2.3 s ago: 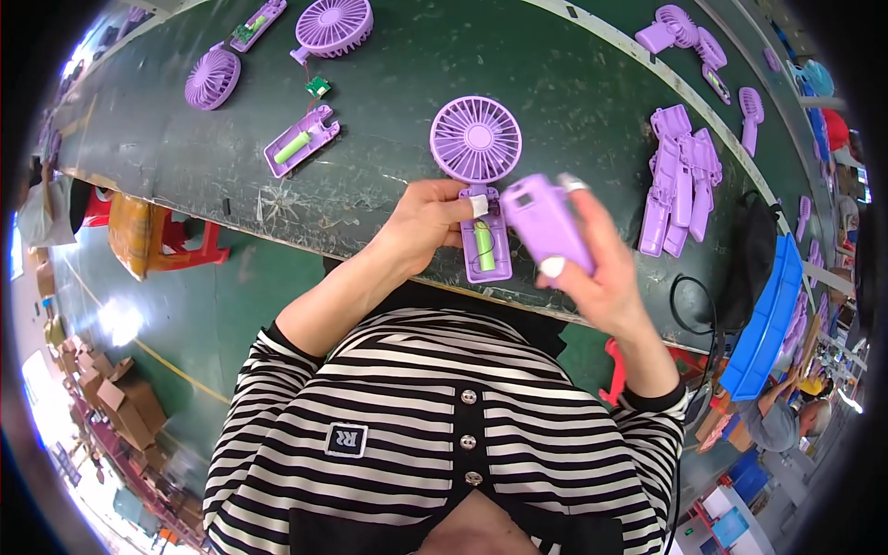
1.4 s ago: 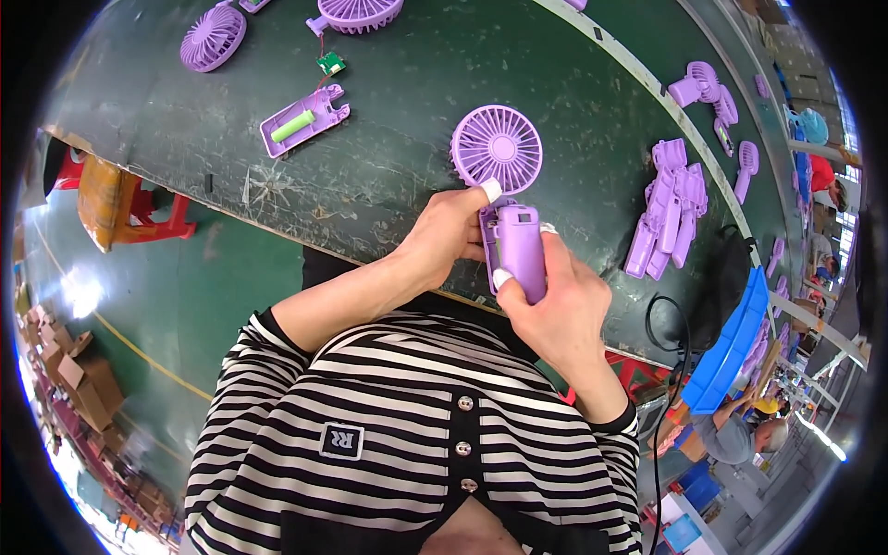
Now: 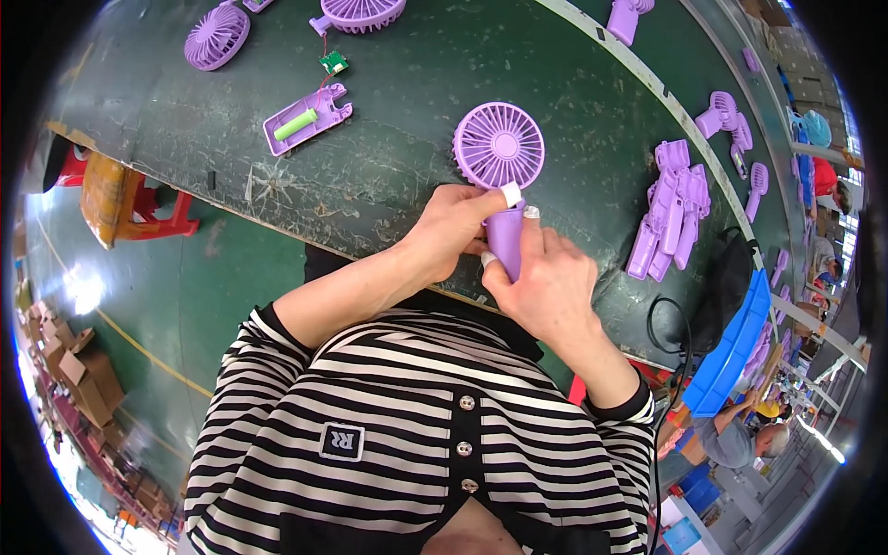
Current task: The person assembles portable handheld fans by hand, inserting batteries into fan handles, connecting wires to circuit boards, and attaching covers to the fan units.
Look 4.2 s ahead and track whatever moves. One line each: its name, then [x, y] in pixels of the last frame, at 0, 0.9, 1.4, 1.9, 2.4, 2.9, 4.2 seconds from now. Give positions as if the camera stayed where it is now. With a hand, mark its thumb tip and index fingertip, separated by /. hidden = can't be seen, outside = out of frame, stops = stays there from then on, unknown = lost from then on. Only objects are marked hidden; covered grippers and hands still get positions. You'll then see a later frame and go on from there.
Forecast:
purple handheld fan: [501, 180] [508, 176] [508, 179] [505, 178] outside outside outside
purple handle cover: [505, 241] [506, 246] [510, 246] [509, 245] [578, 45] outside outside
purple round fan head: hidden hidden hidden hidden outside outside [641, 150]
purple handle shell with green battery: hidden hidden hidden [636, 18] [636, 18] [650, 41] [507, 209]
small green circuit board: hidden hidden hidden hidden outside hidden [573, 185]
left hand: [510, 189]/[511, 206] [502, 203]/[514, 196] [510, 211]/[519, 199] [512, 226]/[518, 203] [462, 211]/[464, 189] [463, 219]/[465, 202] [506, 268]/[514, 220]
right hand: [501, 259]/[531, 217] [497, 249]/[502, 247] [489, 248]/[496, 232] [493, 244]/[500, 230] [556, 65]/[577, 38] [613, 15]/[636, 10] [613, 178]/[644, 167]

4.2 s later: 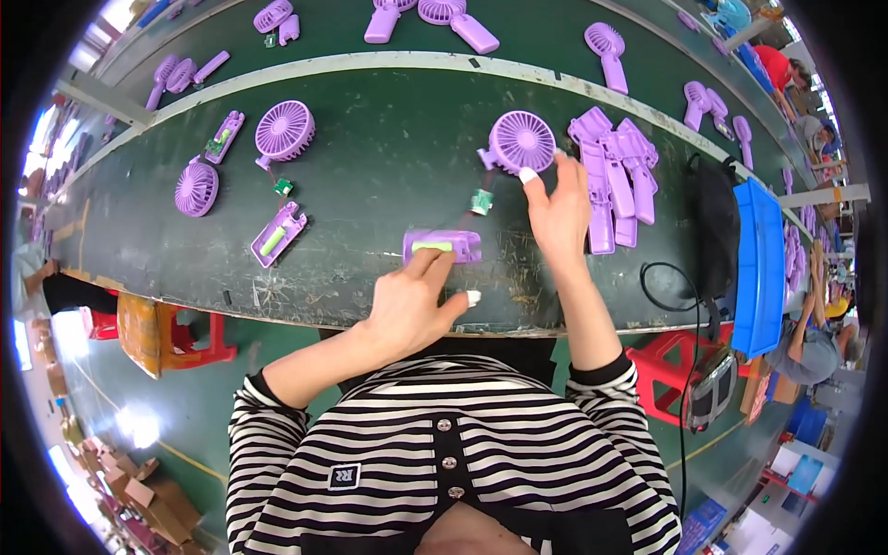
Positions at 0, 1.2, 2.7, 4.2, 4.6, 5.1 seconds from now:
purple round fan head: [522, 143] [465, 209] [429, 209] [412, 192] stops
purple handle shell with green battery: [443, 247] [430, 270] [429, 305] [445, 279] [436, 281] [437, 283]
small green circuit board: [481, 203] [454, 278] [400, 257] [431, 232] [430, 238] [427, 244]
left hand: [463, 294]/[453, 253] [442, 249]/[451, 250] [438, 256]/[453, 270] [420, 225]/[448, 231] stops
right hand: [530, 179]/[556, 154] [494, 207]/[489, 176] [440, 266]/[424, 249] [466, 236]/[460, 228] [460, 242]/[455, 235] [461, 248]/[451, 238]

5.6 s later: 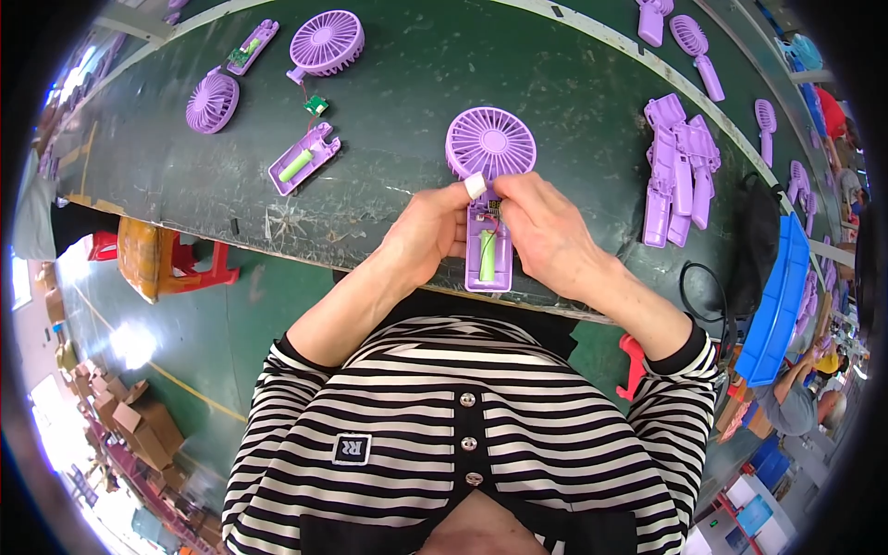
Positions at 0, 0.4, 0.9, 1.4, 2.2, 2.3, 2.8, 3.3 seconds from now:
left hand: [477, 182]/[494, 196] [489, 211]/[496, 210] [488, 209]/[496, 213] [493, 213]/[500, 213] [498, 226]/[505, 216] [499, 237]/[506, 216] stops

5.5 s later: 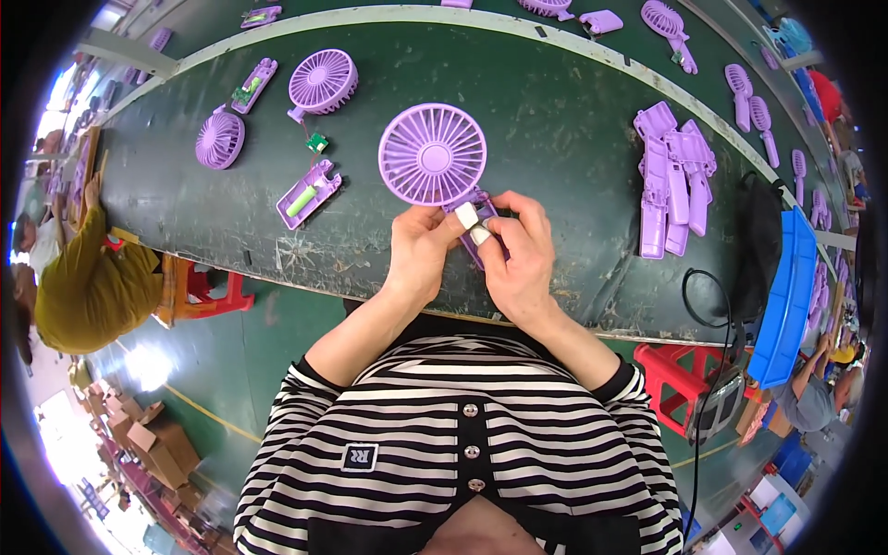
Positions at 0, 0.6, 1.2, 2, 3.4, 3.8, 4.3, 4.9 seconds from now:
purple round fan head: [433, 155] [432, 159] [436, 145] [458, 149] [465, 163] [469, 166] [473, 170] [481, 177]
purple handle shell with green battery: [480, 233] [479, 240] [470, 238] [469, 251] [474, 258] [478, 260] [484, 262] [484, 269]
small green circuit board: [484, 215] hidden hidden [475, 231] [497, 223] [483, 226] [485, 229] [487, 238]
left hand: [472, 211]/[475, 199] [465, 223]/[464, 199] [461, 207]/[467, 198] [465, 213]/[475, 208] [472, 210]/[480, 217] [474, 218]/[483, 222] [476, 219]/[486, 226] [487, 235]/[492, 239]
right hand: [488, 235]/[493, 225] [495, 227]/[515, 204] [507, 240]/[507, 193] [501, 265]/[489, 246] [513, 232]/[502, 212] [502, 236]/[495, 224] [505, 242]/[502, 230] [508, 250]/[506, 243]

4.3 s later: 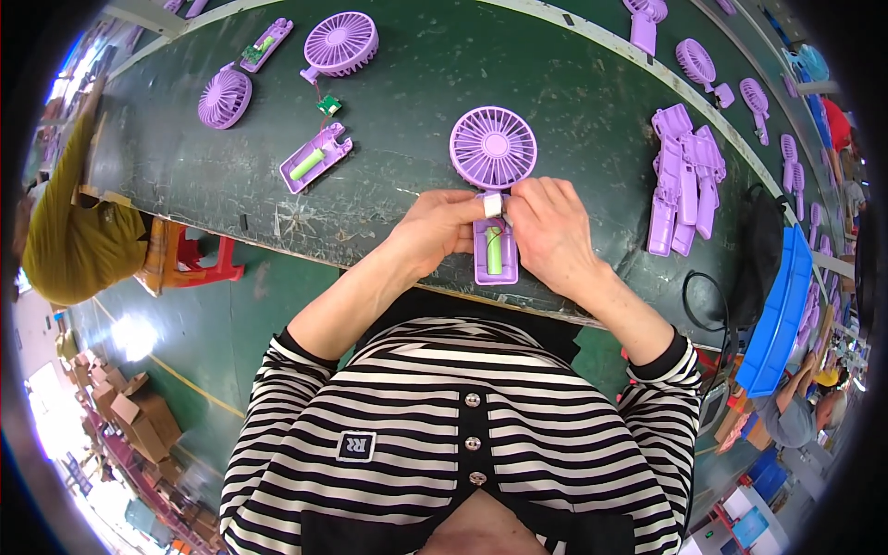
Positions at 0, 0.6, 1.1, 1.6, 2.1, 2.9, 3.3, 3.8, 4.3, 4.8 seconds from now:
left hand: [492, 197]/[500, 205] [501, 215]/[504, 219] [498, 237]/[505, 210] [496, 214]/[506, 212] [477, 181]/[494, 200] [473, 178]/[491, 198] [481, 179]/[495, 201] [484, 189]/[499, 208] [486, 204]/[498, 213] [494, 221]/[502, 221]
right hand: [519, 223]/[518, 210] [521, 231]/[520, 224] [522, 235]/[518, 219] [527, 223]/[520, 209] [526, 204]/[524, 198] [528, 204]/[522, 194] [522, 209]/[519, 198] [523, 222]/[517, 209] [521, 233]/[513, 221] [509, 240]/[512, 234]

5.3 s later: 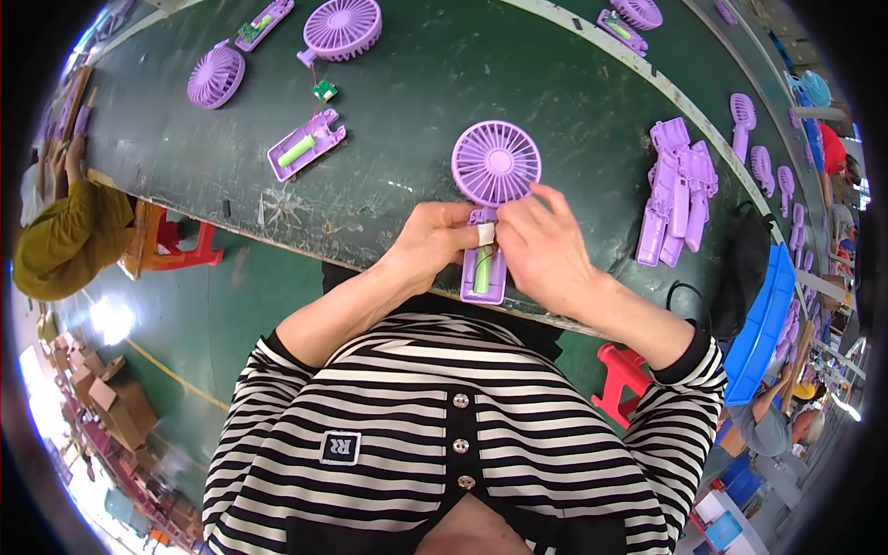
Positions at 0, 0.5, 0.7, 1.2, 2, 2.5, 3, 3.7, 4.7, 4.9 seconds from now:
purple handle shell with green battery: [484, 261] [484, 248] [487, 247] [503, 256] [503, 255] [485, 264] [478, 263] [492, 256] stops
small green circuit board: hidden [503, 211] [513, 210] [534, 223] [529, 219] [502, 240] [485, 254] [506, 211] [499, 224] [497, 226]
left hand: [489, 226]/[499, 223] [488, 243]/[502, 213] [493, 241]/[503, 214] [515, 251]/[516, 228] [519, 268]/[510, 212] [481, 207]/[490, 219] [485, 206]/[493, 218] [489, 192]/[505, 205] [492, 200]/[504, 214] [491, 201]/[502, 215]
right hand: [509, 247]/[509, 239] [521, 230]/[518, 216] [519, 224]/[513, 215] [543, 230]/[517, 209] [539, 225]/[511, 209] [513, 254]/[518, 240] [510, 262]/[512, 251] [531, 222]/[527, 214] [522, 238]/[519, 228] [519, 241]/[518, 231]

